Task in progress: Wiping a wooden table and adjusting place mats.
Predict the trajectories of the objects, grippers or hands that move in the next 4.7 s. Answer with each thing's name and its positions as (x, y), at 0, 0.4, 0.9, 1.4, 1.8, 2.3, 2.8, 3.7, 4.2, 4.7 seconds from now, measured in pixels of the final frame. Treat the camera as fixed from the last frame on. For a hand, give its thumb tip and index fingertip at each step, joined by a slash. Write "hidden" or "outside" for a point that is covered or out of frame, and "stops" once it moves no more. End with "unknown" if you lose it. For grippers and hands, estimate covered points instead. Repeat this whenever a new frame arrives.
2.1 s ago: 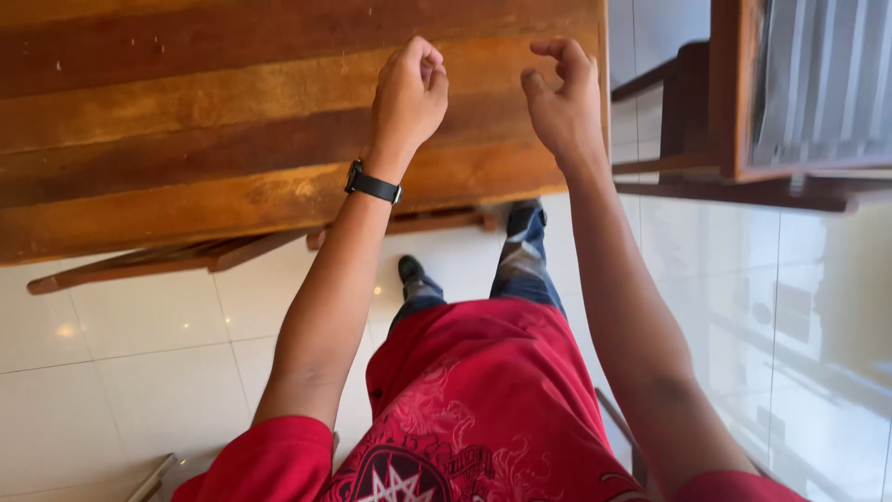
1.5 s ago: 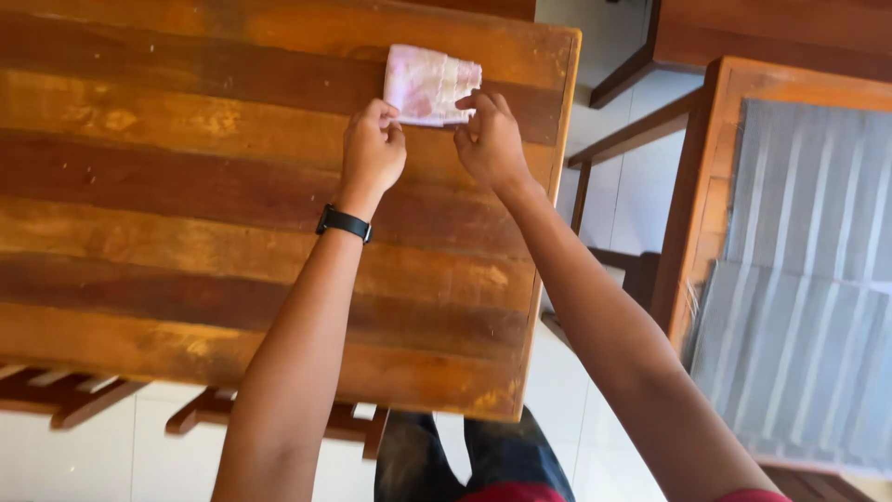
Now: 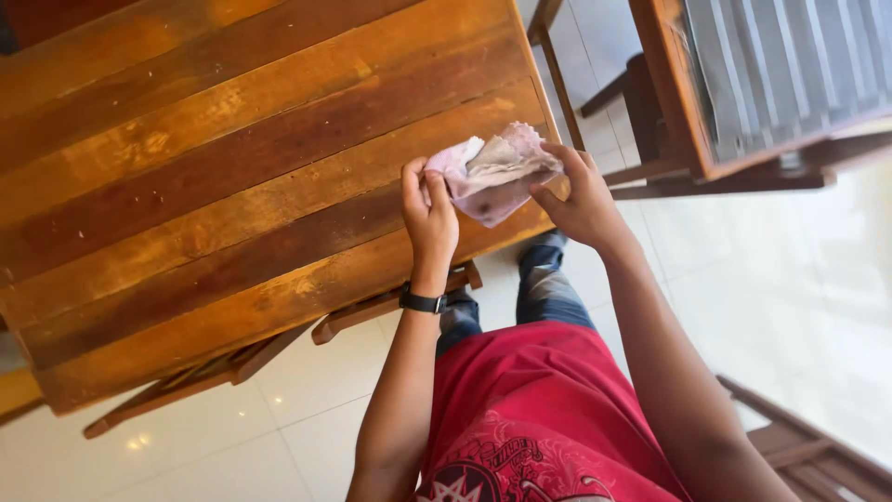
pale pink cloth: (491, 173) (439, 256) (474, 395) outside outside (498, 398) (561, 274) (642, 135) (738, 76) outside
left hand: (432, 171)/(435, 163) (500, 250)/(504, 244) (461, 368)/(462, 359) (457, 465)/(449, 463) (433, 495)/(428, 492) (427, 379)/(438, 365) (503, 277)/(485, 249) (567, 133)/(565, 123) (692, 125)/(676, 82) (774, 36)/(740, 44)
right hand: (538, 181)/(544, 148) (492, 272)/(507, 240) (484, 387)/(488, 381) (493, 476)/(491, 470) (530, 460)/(524, 452) (552, 397)/(537, 393) (611, 283)/(607, 279) (735, 79)/(695, 97) (776, 77)/(803, 36) outside

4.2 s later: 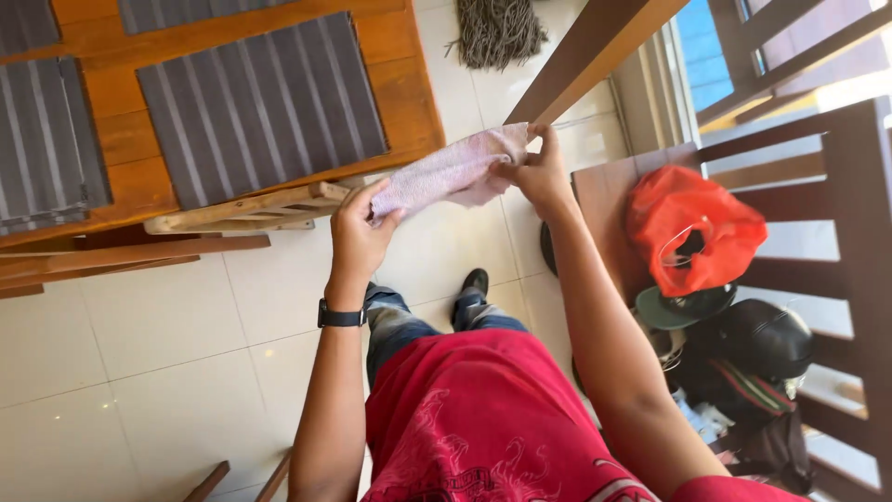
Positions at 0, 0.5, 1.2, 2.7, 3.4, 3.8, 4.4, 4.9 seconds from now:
pale pink cloth: (453, 170) (502, 159) (542, 165) (602, 9) outside outside outside outside
left hand: (403, 210)/(387, 177) (422, 156)/(416, 156) (532, 159)/(509, 121) outside outside outside outside outside
right hand: (494, 169)/(521, 136) (599, 121)/(614, 97) (556, 142)/(530, 139) (617, 5)/outside outside outside outside outside

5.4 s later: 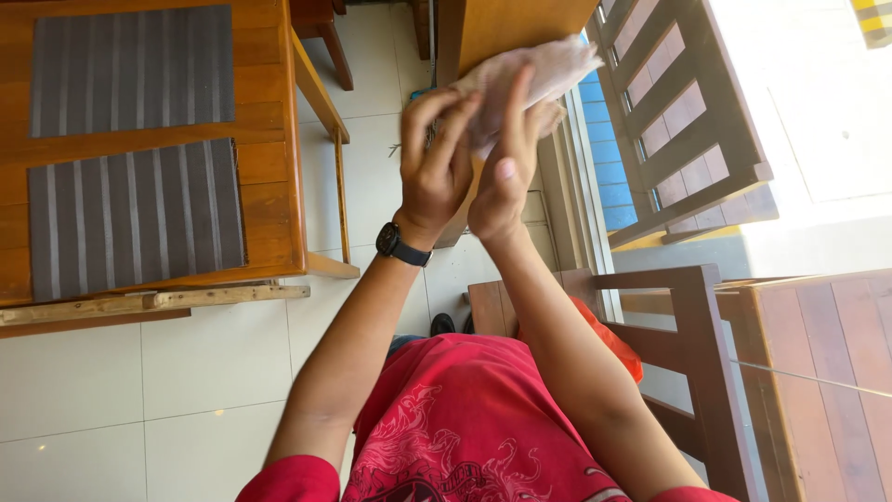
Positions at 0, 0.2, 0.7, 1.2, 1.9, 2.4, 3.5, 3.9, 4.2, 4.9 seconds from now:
pale pink cloth: (519, 84) (494, 92) (434, 80) (477, 85) (448, 57) (447, 54) (400, 66) (394, 21) (433, 94) (422, 44)
left hand: (462, 121)/(472, 95) (444, 107)/(422, 67) (396, 62)/(373, 36) (443, 59)/(432, 0) (449, 74)/(435, 6) (482, 88)/outside (388, 48)/outside (367, 21)/outside (416, 48)/(447, 63) (415, 32)/(425, 6)
right hand: (512, 160)/(524, 73) (434, 178)/(459, 85) (519, 136)/(547, 86) (527, 84)/(571, 44) (601, 36)/outside (633, 37)/outside (550, 61)/(567, 27) (565, 66)/(548, 33) (538, 65)/(519, 27) (571, 60)/(593, 34)

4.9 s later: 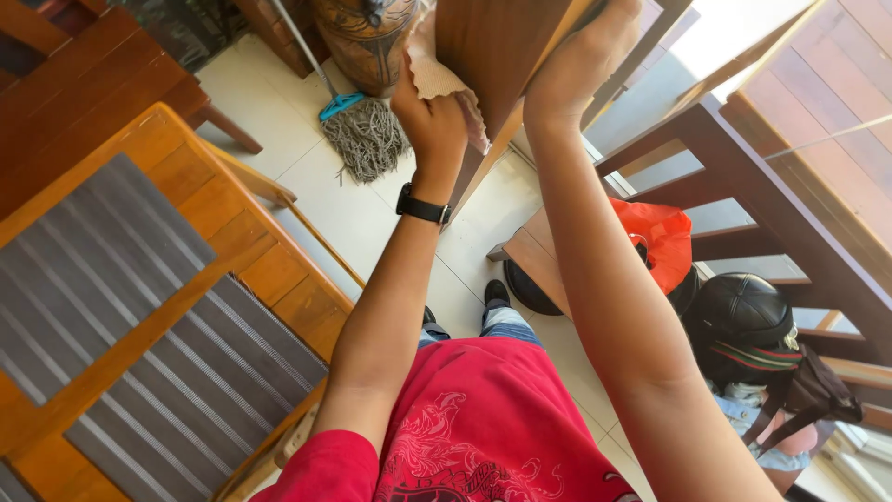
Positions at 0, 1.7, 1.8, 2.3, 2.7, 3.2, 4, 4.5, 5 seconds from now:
pale pink cloth: (443, 81) (626, 5) outside outside (600, 44) outside (583, 16) outside (538, 52)
left hand: (433, 73)/(434, 47) outside unknown
right hand: (620, 4)/outside outside outside outside outside/(566, 21) outside outside outside (577, 32)/(569, 37)

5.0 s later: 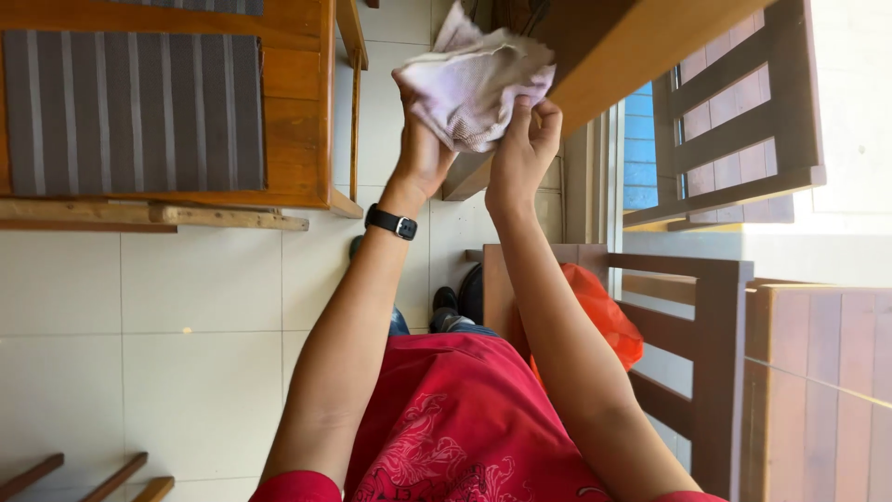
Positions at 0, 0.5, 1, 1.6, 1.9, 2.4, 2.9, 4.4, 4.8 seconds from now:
pale pink cloth: (474, 84) (553, 18) outside (484, 6) (458, 12) (429, 41) (418, 95) (417, 83) (383, 83)
left hand: (421, 85)/(457, 67) (529, 29)/(554, 6) outside (481, 18)/outside (456, 23)/outside (431, 48)/(432, 27) (419, 91)/(421, 80) (394, 87)/(403, 77) (360, 76)/(357, 66)
right hand: (527, 99)/(522, 96) (635, 82)/(686, 92) (574, 6)/outside (556, 39)/(567, 23) (537, 0)/outside (481, 39)/(482, 32) (471, 58)/(468, 52) (459, 75)/(470, 83) (391, 79)/(377, 75)

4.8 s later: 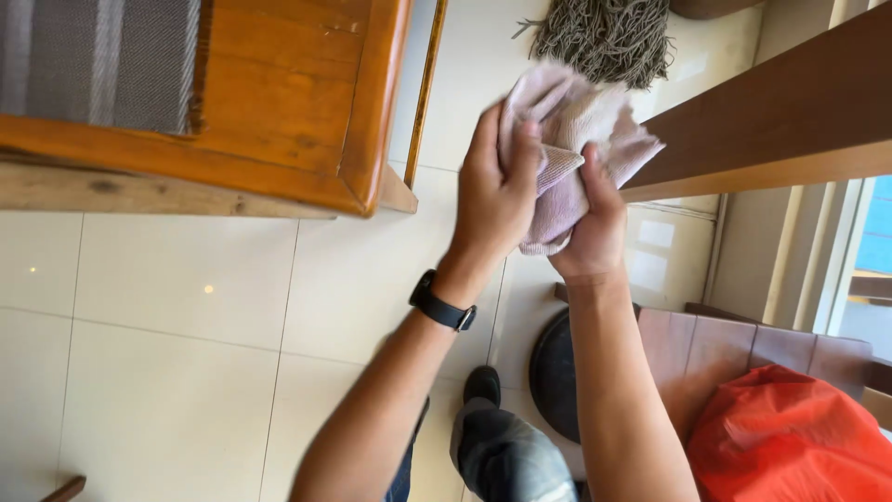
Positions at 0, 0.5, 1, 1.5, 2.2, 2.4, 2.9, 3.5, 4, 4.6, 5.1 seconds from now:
pale pink cloth: (574, 151) (490, 140) (453, 151) (427, 159) (441, 142) (440, 169) (422, 136) (337, 194) outside (141, 192) (138, 222)
light unvarnished wooden chair: (111, 190) (111, 190) (111, 190) (111, 190) (111, 190) (111, 190) (111, 190) (111, 190) (111, 190) outside outside
right hand: (599, 147)/(557, 119) (507, 136)/(470, 100) (446, 157)/(416, 130) (436, 133)/(401, 130) (430, 129)/(417, 122) (432, 160)/(438, 137) (401, 154)/(429, 121) (356, 220)/(353, 175) (4, 178)/outside (133, 178)/(154, 186) (127, 207)/(153, 227)

